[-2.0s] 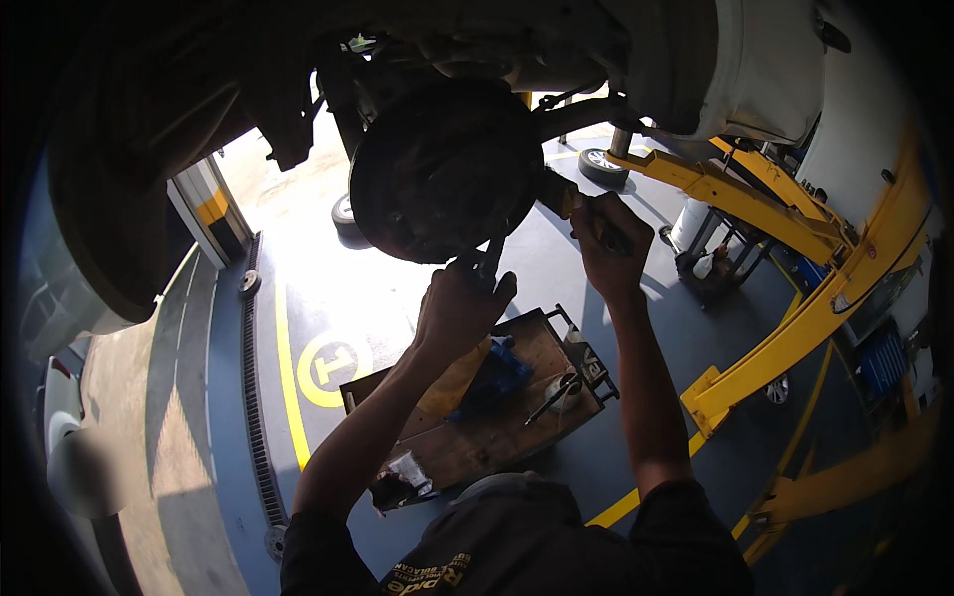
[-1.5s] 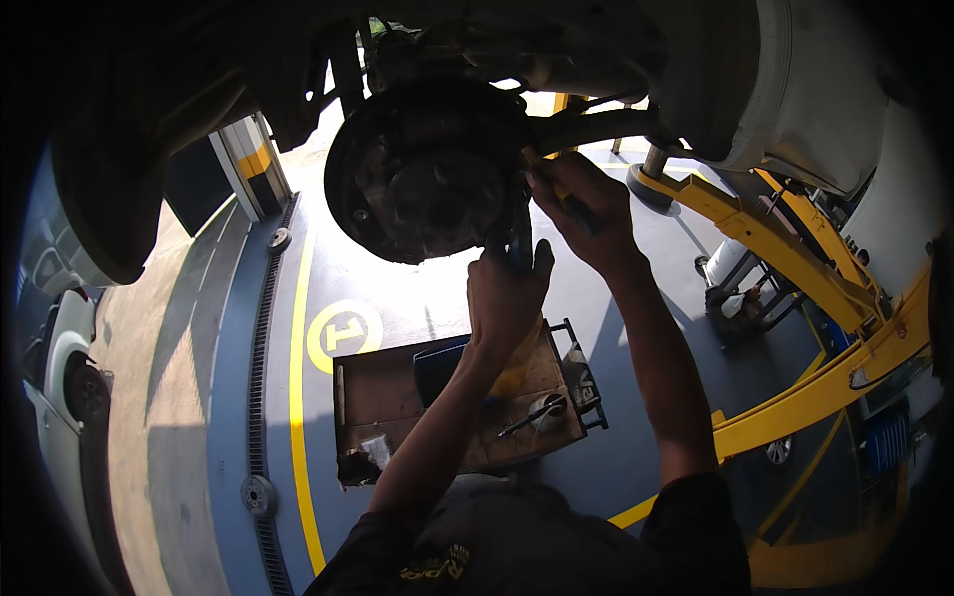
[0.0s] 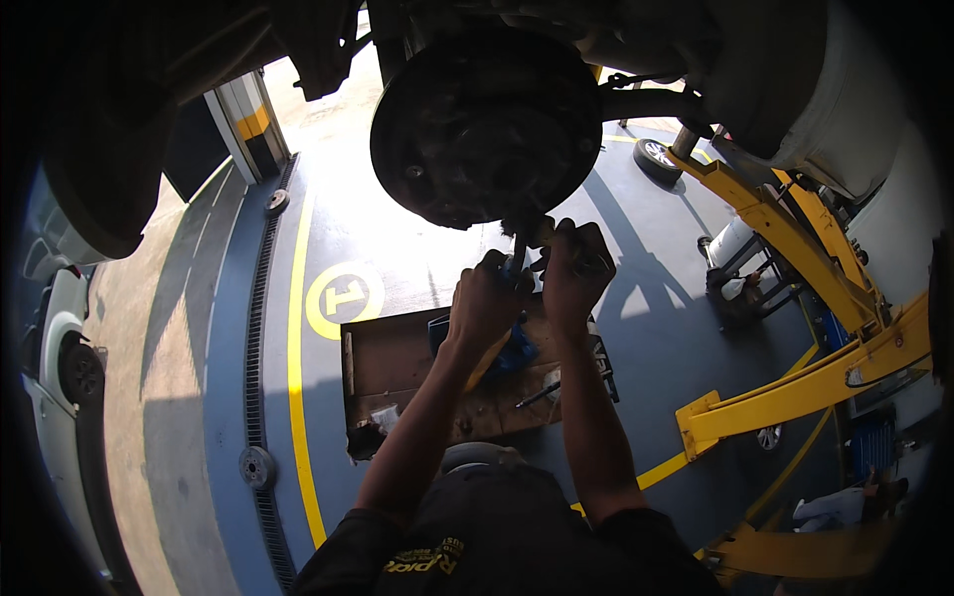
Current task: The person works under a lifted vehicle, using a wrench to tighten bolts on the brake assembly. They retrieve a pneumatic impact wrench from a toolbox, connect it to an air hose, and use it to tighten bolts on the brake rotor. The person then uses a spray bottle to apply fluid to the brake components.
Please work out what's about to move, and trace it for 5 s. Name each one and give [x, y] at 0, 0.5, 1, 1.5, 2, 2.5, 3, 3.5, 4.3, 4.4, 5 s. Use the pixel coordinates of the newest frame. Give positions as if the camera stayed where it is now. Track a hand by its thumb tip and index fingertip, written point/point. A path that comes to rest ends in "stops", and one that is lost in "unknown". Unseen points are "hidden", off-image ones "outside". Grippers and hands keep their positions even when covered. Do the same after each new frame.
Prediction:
yellowish plastic spray bottle: [490, 340] [448, 353] [429, 348] [419, 346] [361, 372] [370, 374] [373, 370] hidden hidden hidden hidden
yellow-handled paintbrush: [547, 235] [530, 241] [516, 250] [510, 251] [460, 410] [423, 411] [423, 411] [423, 411] hidden hidden hidden
left hand: [522, 269]/[503, 277] [487, 282]/[475, 282] [468, 281]/[454, 288] [462, 284]/[451, 289] [360, 333]/[356, 331] [367, 358]/[353, 338] [369, 364]/[352, 361] [496, 443]/[496, 446] [637, 489]/[630, 488] [654, 481]/[645, 483] [760, 477]/[754, 477]
right hand: [570, 221]/[567, 240] [557, 236]/[548, 252] [544, 244]/[529, 256] [532, 250]/[525, 258] [464, 396]/[462, 397] [435, 449]/[440, 442] [566, 542]/[566, 543] outside outside outside [729, 575]/[724, 578]

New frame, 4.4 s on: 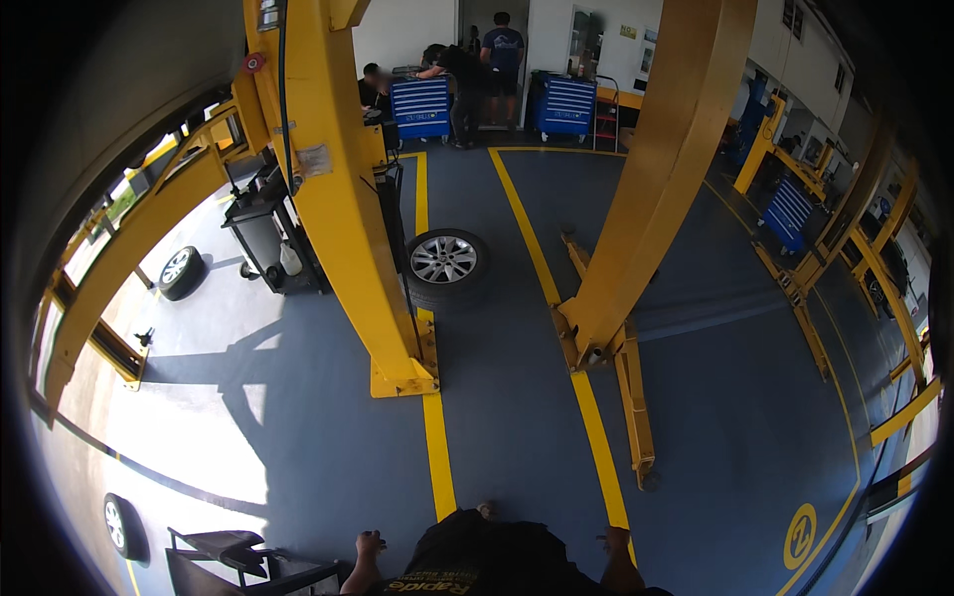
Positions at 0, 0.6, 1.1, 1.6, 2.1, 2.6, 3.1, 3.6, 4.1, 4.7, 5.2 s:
black-handled screwdriver: hidden hidden hidden hidden hidden hidden hidden hidden [303, 166] [313, 151] [386, 126]
left hand: [381, 527]/[384, 533] [463, 324]/[462, 331] [461, 281]/[463, 288] [463, 183]/[462, 189] [436, 167]/[439, 172] [404, 137]/[406, 141] [390, 124]/[389, 130] [349, 137]/[349, 140] [301, 165]/[297, 167] [313, 151]/[310, 157] [385, 125]/[381, 127]
right hand: [607, 523]/[602, 527] [610, 366]/[613, 371] [558, 223]/[559, 228] [574, 232]/[579, 236] [502, 129]/[501, 131] [478, 134]/[478, 137] [441, 124]/[442, 126] [369, 124]/[368, 127] [389, 122]/[390, 124] [429, 121]/[432, 123] [419, 117]/[420, 119]

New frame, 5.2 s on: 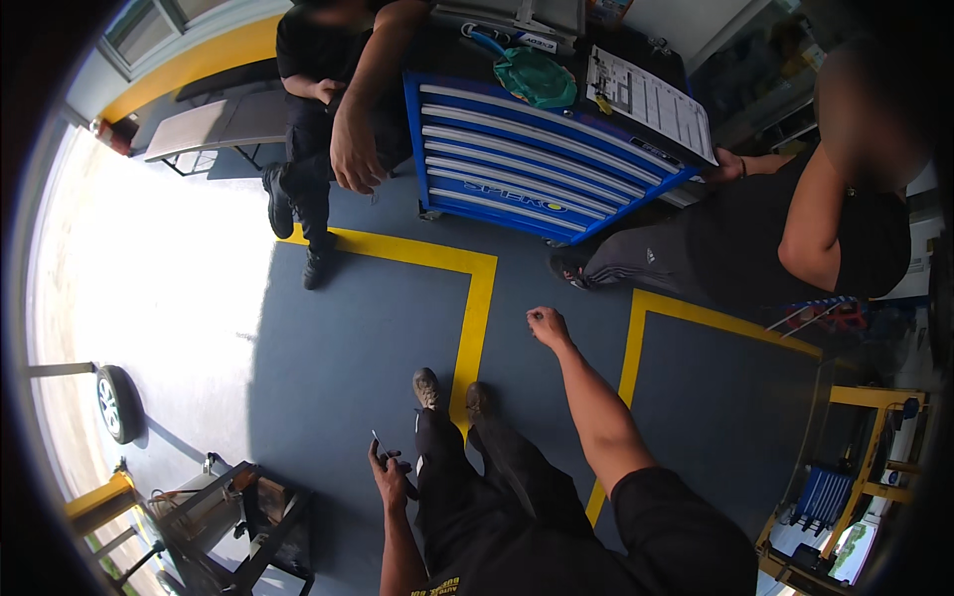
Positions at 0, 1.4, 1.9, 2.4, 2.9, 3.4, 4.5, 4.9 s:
black-handled screwdriver: [394, 468] [464, 371] [454, 358] [457, 358] [459, 358] [453, 355] [551, 412] [659, 393]
blue tool drawer with hammer and spray cans: [511, 197] [501, 249] [506, 211] [507, 197] [507, 197] [507, 197] [507, 197] hidden
blue tool drawer with grey device and work lamp: [501, 216] hidden hidden [503, 210] [497, 240] [497, 235] [611, 277] hidden
left hand: [389, 457]/[376, 439] [468, 368]/[462, 357] [466, 363]/[460, 356] [470, 363]/[465, 357] [472, 362]/[468, 356] [470, 358]/[464, 353] [578, 409]/[580, 394] [671, 394]/[682, 371]
right hand: [529, 314]/[529, 313] [538, 298]/[519, 318] [552, 247]/[533, 261] [543, 216]/[528, 218] [525, 279]/[518, 289] [519, 276]/[515, 285] [597, 539]/[592, 538] [668, 536]/[666, 532]

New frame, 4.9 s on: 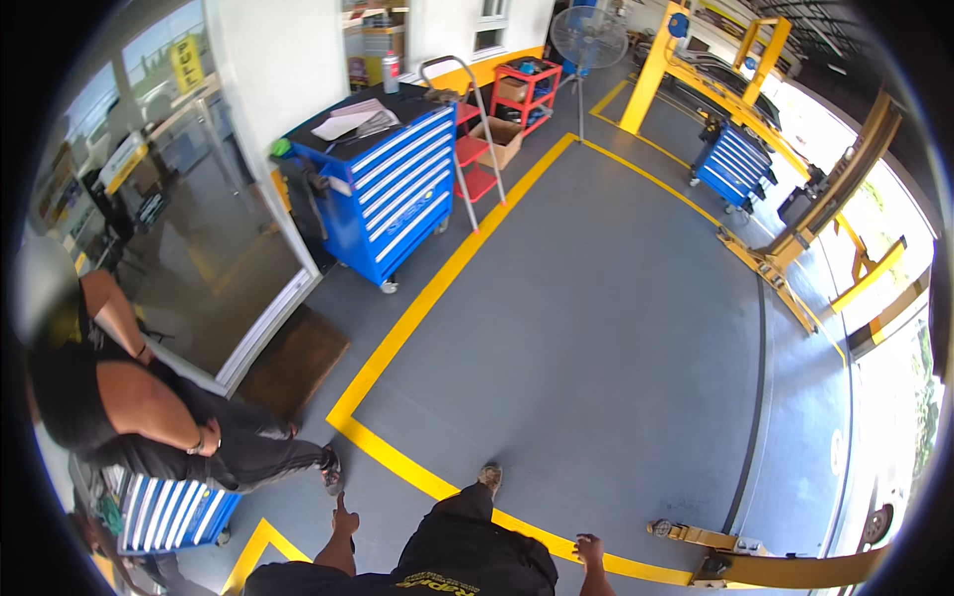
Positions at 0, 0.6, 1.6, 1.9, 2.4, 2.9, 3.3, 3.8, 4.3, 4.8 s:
black-handled screwdriver: [346, 524] [477, 310] [573, 147] [609, 143] [630, 144] [687, 137] [698, 142] [709, 142] [728, 138] [738, 141]
left hand: [351, 515]/[338, 489] [477, 301]/[478, 298] [580, 141]/[581, 141] [617, 143]/[616, 146] [635, 145]/[631, 147] [690, 137]/[690, 139] [699, 142]/[699, 145] [709, 142]/[709, 144] [729, 138]/[729, 140] [740, 141]/[740, 143]
right hand: [579, 545]/[574, 542] [587, 455]/[587, 459] [641, 274]/[637, 278] [685, 239]/[682, 243] [718, 213]/[716, 216] [747, 206]/[747, 208] [762, 147]/[762, 148] [761, 147]/[762, 151] [759, 146]/[760, 147] [758, 147]/[757, 145]

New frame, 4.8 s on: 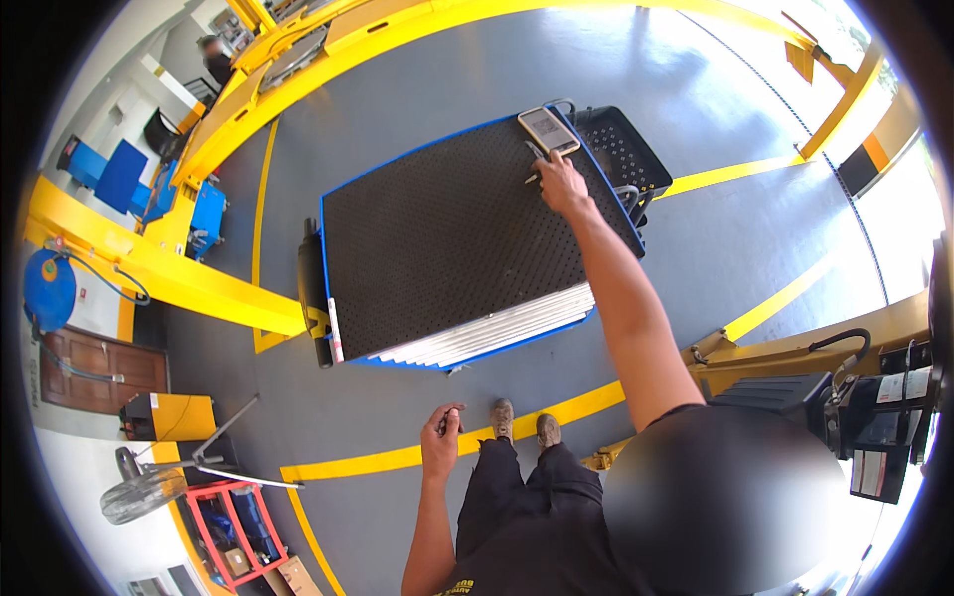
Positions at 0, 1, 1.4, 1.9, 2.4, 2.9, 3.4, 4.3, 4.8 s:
black-handled screwdriver: [446, 423] [431, 435] [416, 435] [460, 385] [465, 379] [451, 387] [448, 392] [450, 404] [449, 406]
bunch of keys with yellow tag: [538, 165] [567, 154] [557, 197] [496, 367] [505, 357] [512, 340] [511, 343] [509, 332] [543, 347]
left hand: [454, 411]/[461, 409] [433, 403]/[441, 400] [419, 405]/[427, 403] [480, 359]/[483, 362] [468, 335]/[474, 339] [412, 352]/[430, 352] [408, 359]/[428, 358] [411, 370]/[430, 369] [408, 377]/[423, 372]
right hand: [550, 185]/[541, 166] [576, 134]/[574, 135] [555, 166]/[550, 160] [483, 369]/[494, 349] [502, 343]/[497, 354] [502, 338]/[509, 334] [499, 339]/[505, 334] [496, 327]/[502, 328] [537, 319]/[518, 343]

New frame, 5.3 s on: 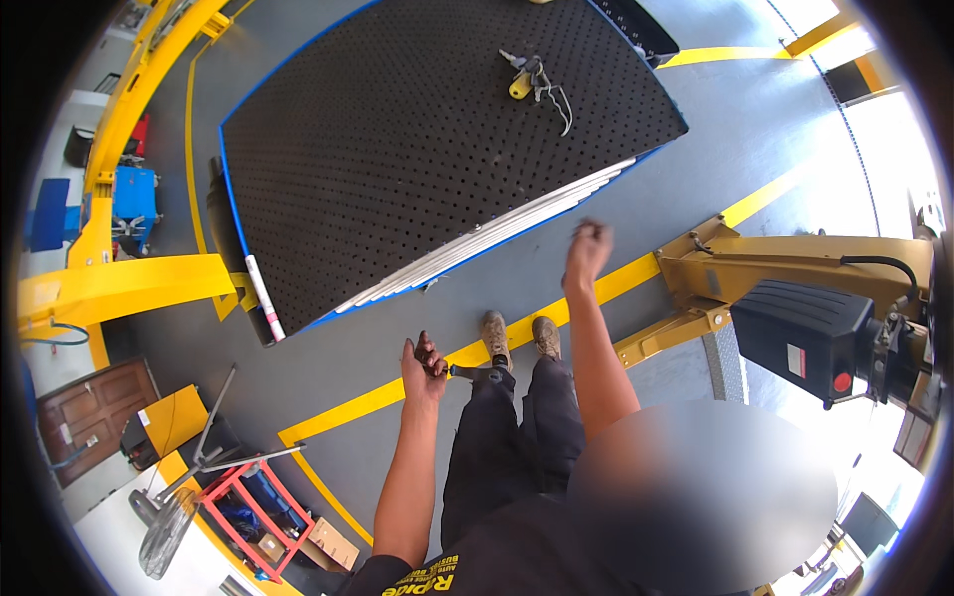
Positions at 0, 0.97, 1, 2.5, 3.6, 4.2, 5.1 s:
black-handled screwdriver: [461, 371] [506, 383] [509, 383] [511, 351] [625, 581] outside [825, 551]
blue tool drawer with grey jump starter and cables: hidden [516, 291] [518, 293] [540, 279] hidden hidden hidden
long orange-handled screwdriver: hidden [535, 274] [535, 274] [589, 531] outside outside [818, 557]
left hand: [406, 337]/[425, 333] [483, 345]/[489, 346] [486, 346]/[491, 347] [511, 279]/[536, 312] [659, 568]/[651, 582] outside [837, 541]/[832, 542]
right hand: [587, 225]/[584, 218] [553, 324]/[549, 334] [555, 329]/[551, 340] [556, 546]/[553, 548] outside outside [818, 560]/[817, 558]

